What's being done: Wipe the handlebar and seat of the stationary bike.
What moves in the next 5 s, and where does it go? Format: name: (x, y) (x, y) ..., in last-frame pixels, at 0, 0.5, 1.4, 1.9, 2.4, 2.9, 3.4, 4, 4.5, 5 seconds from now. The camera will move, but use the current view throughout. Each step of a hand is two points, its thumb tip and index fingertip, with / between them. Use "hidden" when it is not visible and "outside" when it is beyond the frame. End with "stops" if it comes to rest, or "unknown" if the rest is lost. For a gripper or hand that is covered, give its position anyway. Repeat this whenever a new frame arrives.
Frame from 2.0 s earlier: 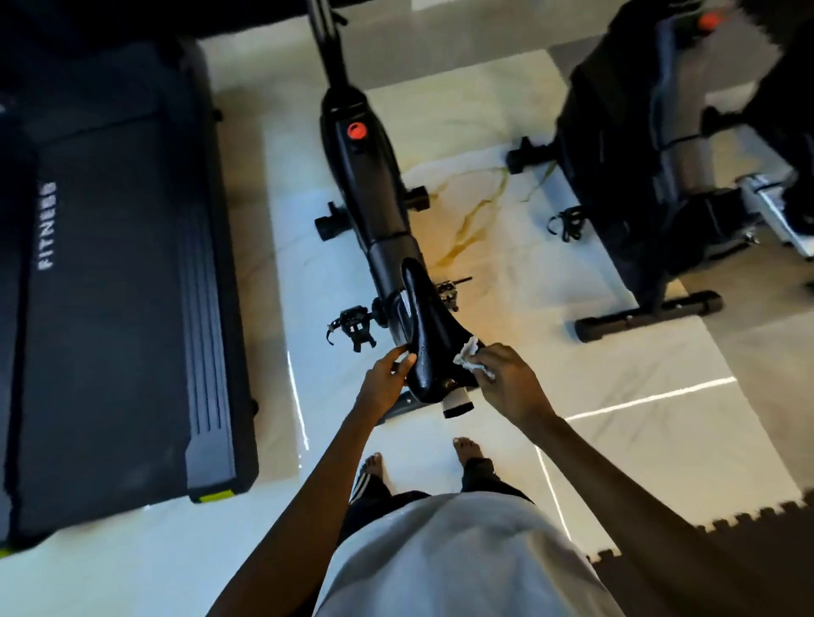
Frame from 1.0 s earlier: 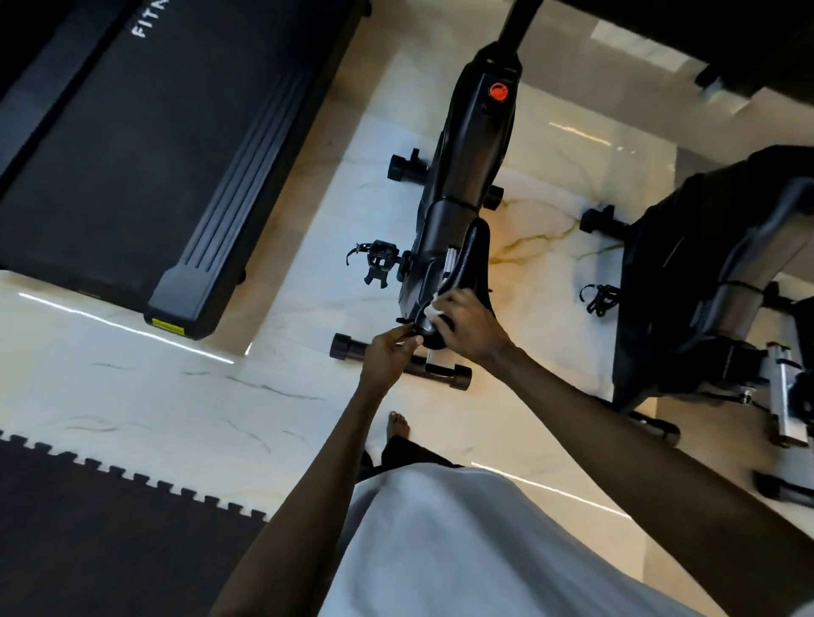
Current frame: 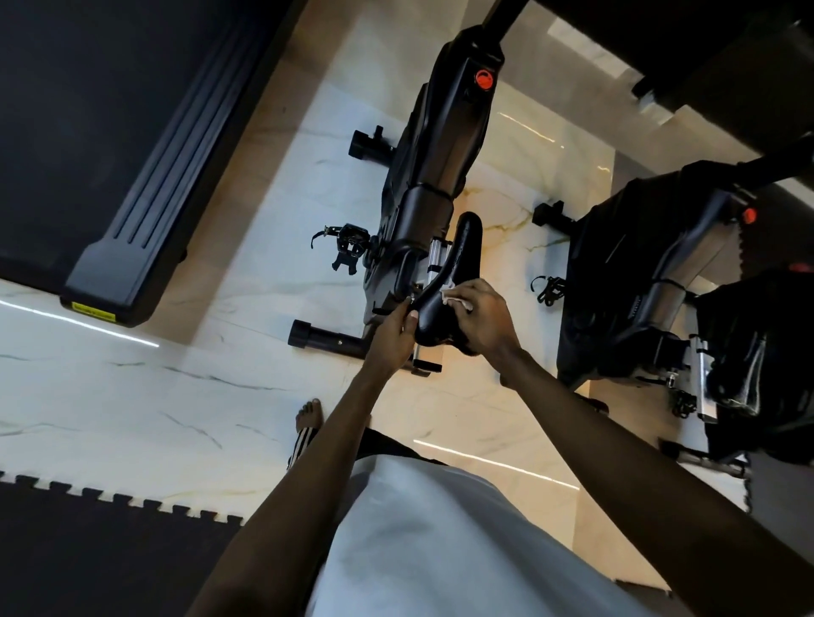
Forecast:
small crumpled white wipe: (450, 296) (456, 254) (460, 228) (451, 234) (473, 227) (487, 238) (481, 252) (463, 315) (460, 344) (488, 330)
left hand: (416, 312)/(414, 300) (445, 304)/(423, 286) (456, 293)/(432, 276) (456, 291)/(432, 273) (459, 290)/(440, 269) (462, 286)/(444, 266) (454, 285)/(442, 269) (425, 305)/(424, 303) stops
right hand: (455, 302)/(448, 297) (466, 256)/(459, 252) (470, 233)/(463, 230) (474, 242)/(456, 243) (488, 236)/(472, 228) (491, 244)/(486, 236) (487, 263)/(484, 250) (477, 314)/(465, 312) (476, 349)/(464, 343) (492, 340)/(490, 334)

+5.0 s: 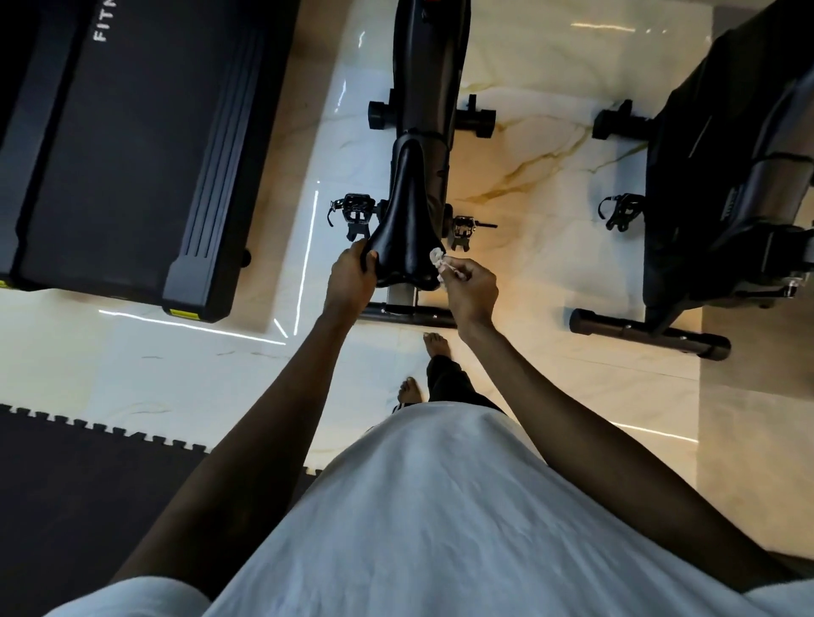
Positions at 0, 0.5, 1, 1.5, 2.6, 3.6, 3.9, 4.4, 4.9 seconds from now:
small crumpled white wipe: (440, 260) (448, 245) (402, 259) (501, 235) outside hidden outside outside outside
left hand: (370, 252)/(368, 247) (377, 254)/(368, 243) (366, 263)/(360, 249) (360, 239)/(356, 227) outside outside outside outside outside
right hand: (445, 269)/(444, 263) (453, 255)/(449, 249) (418, 261)/(406, 257) (503, 242)/(493, 249) outside unknown

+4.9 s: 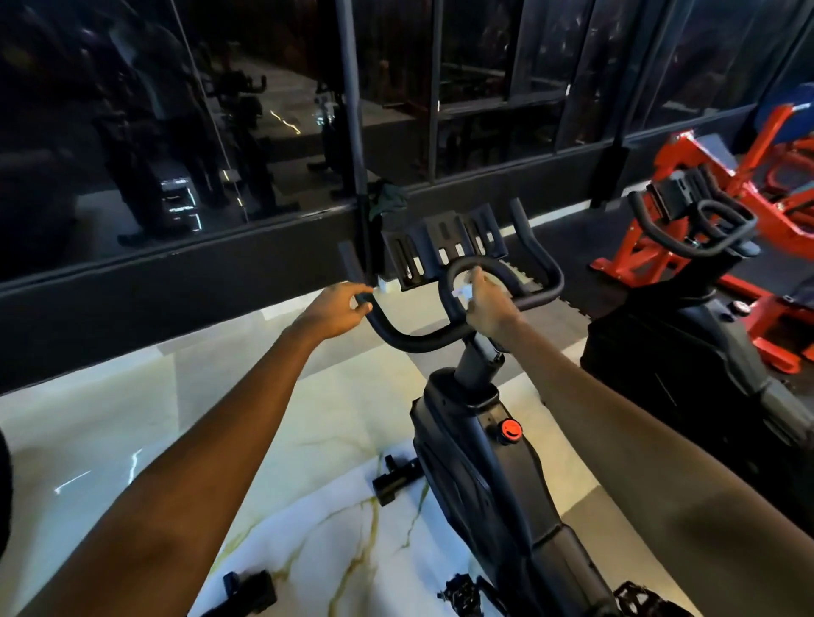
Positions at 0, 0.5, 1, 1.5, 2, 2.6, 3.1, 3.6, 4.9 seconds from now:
small crumpled white wipe: (466, 289) (446, 324) (440, 338) (424, 358) (416, 349) (368, 304) (357, 286) (345, 259) (360, 287)
left hand: (369, 308)/(371, 294) (399, 343)/(400, 329) (399, 344)/(399, 329) (371, 316)/(379, 302) (355, 285)/(354, 256) (336, 249)/(342, 236) (334, 245)/(343, 236) (323, 247)/(333, 237) (351, 266)/(349, 236)
right hand: (476, 312)/(472, 286) (449, 343)/(443, 331) (443, 345)/(440, 335) (428, 358)/(427, 350) (416, 352)/(422, 348) (372, 306)/(367, 297) (361, 289)/(358, 281) (348, 265)/(346, 258) (365, 297)/(363, 286)

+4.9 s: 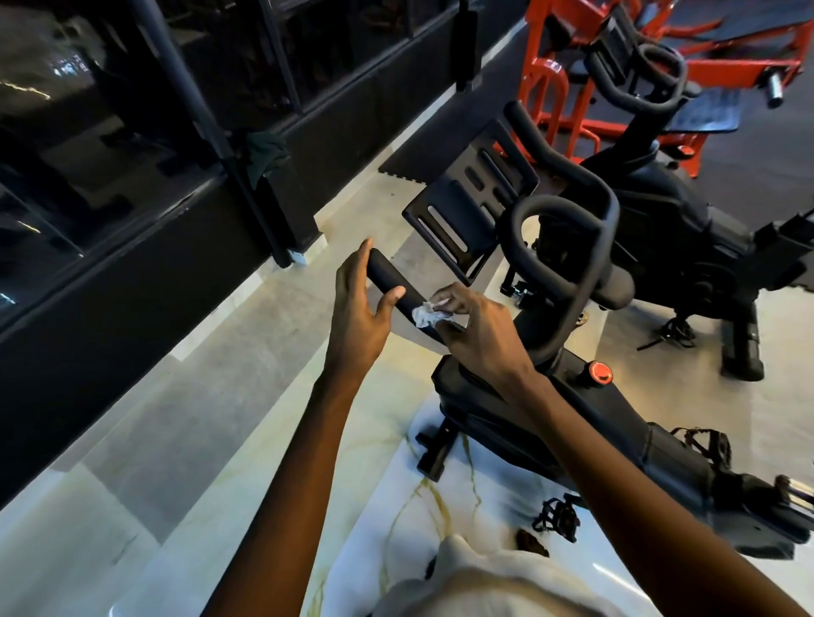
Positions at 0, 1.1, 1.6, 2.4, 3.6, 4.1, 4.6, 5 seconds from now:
small crumpled white wipe: (429, 314) (580, 321) (583, 306) (599, 286) (596, 284) (552, 264) (542, 259) (553, 269)
left hand: (397, 289)/(367, 244) (505, 354)/(497, 340) (552, 350)/(530, 334) (564, 336)/(540, 316) (567, 323)/(543, 306) (566, 326)/(542, 310) (567, 325)/(540, 315) (566, 308)/(533, 311)
right hand: (442, 325)/(433, 310) (588, 331)/(586, 314) (587, 312)/(587, 301) (595, 291)/(590, 279) (596, 280)/(582, 274) (556, 258)/(543, 261) (546, 259)/(534, 258) (557, 272)/(544, 273)

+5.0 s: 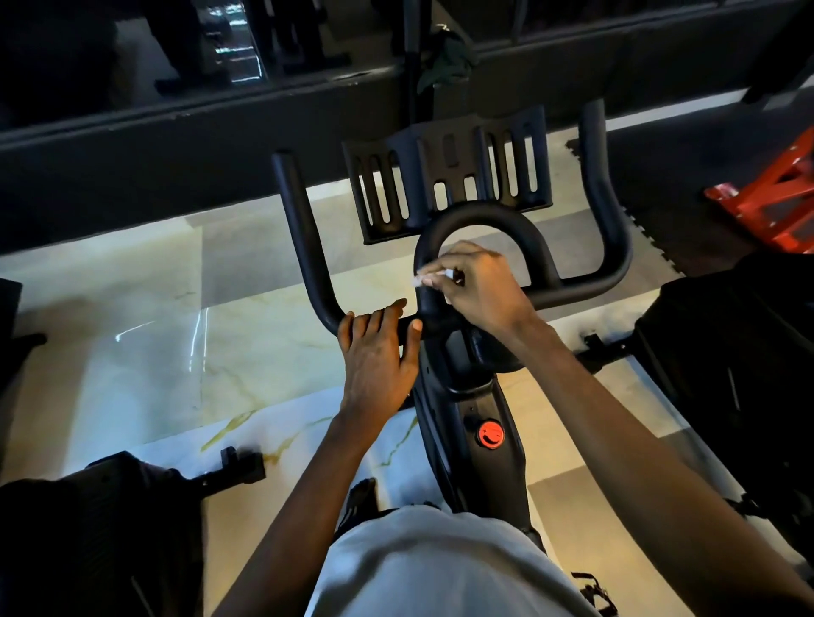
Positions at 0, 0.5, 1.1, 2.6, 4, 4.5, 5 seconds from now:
small crumpled white wipe: (429, 277) (438, 230) (492, 208) (549, 268) (606, 273) (629, 261) (631, 243)
left hand: (410, 319)/(400, 306) (435, 298)/(412, 262) (444, 272)/(417, 232) (481, 308)/(466, 288) (543, 304)/(545, 261) (575, 296)/(559, 273) (592, 292)/(564, 280)
right hand: (428, 281)/(420, 275) (442, 230)/(438, 220) (496, 210)/(494, 194) (552, 272)/(543, 261) (600, 277)/(599, 267) (630, 265)/(629, 257) (633, 248)/(629, 238)

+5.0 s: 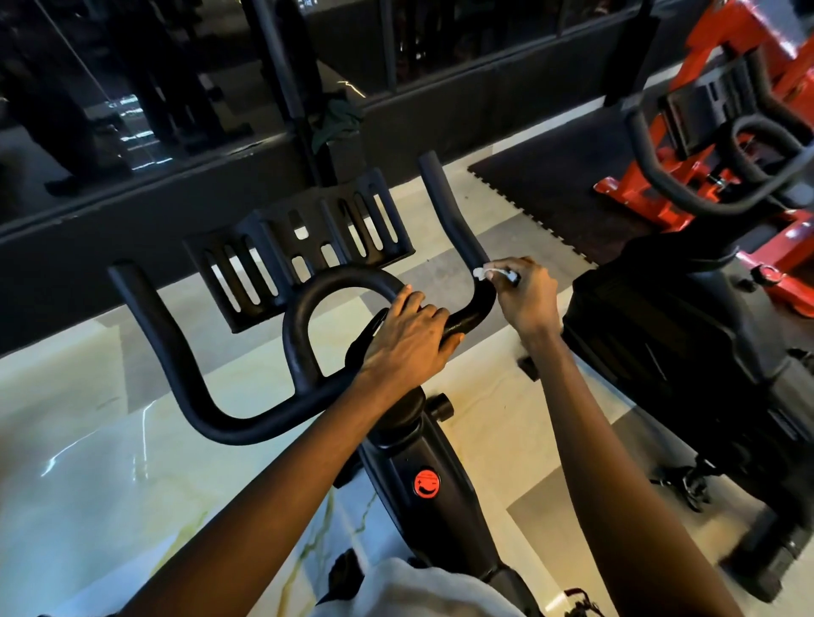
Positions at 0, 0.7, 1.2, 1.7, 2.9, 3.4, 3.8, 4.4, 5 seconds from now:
small crumpled white wipe: (490, 274) (492, 264) (474, 251) (465, 244) (435, 175) (410, 166) (430, 165) (438, 188) (455, 229)
left hand: (460, 331)/(439, 322) (465, 328)/(443, 323) (439, 294)/(421, 283) (422, 309)/(422, 282) (418, 277)/(415, 277) (416, 277)/(412, 282) (417, 278)/(414, 277) (418, 279)/(413, 280) (414, 291)/(413, 278)
right hand: (492, 278)/(487, 269) (492, 270)/(486, 260) (474, 257)/(471, 248) (465, 246)/(464, 241) (442, 174)/(438, 166) (416, 174)/(415, 163) (437, 168)/(442, 161) (441, 193)/(441, 180) (462, 237)/(458, 225)

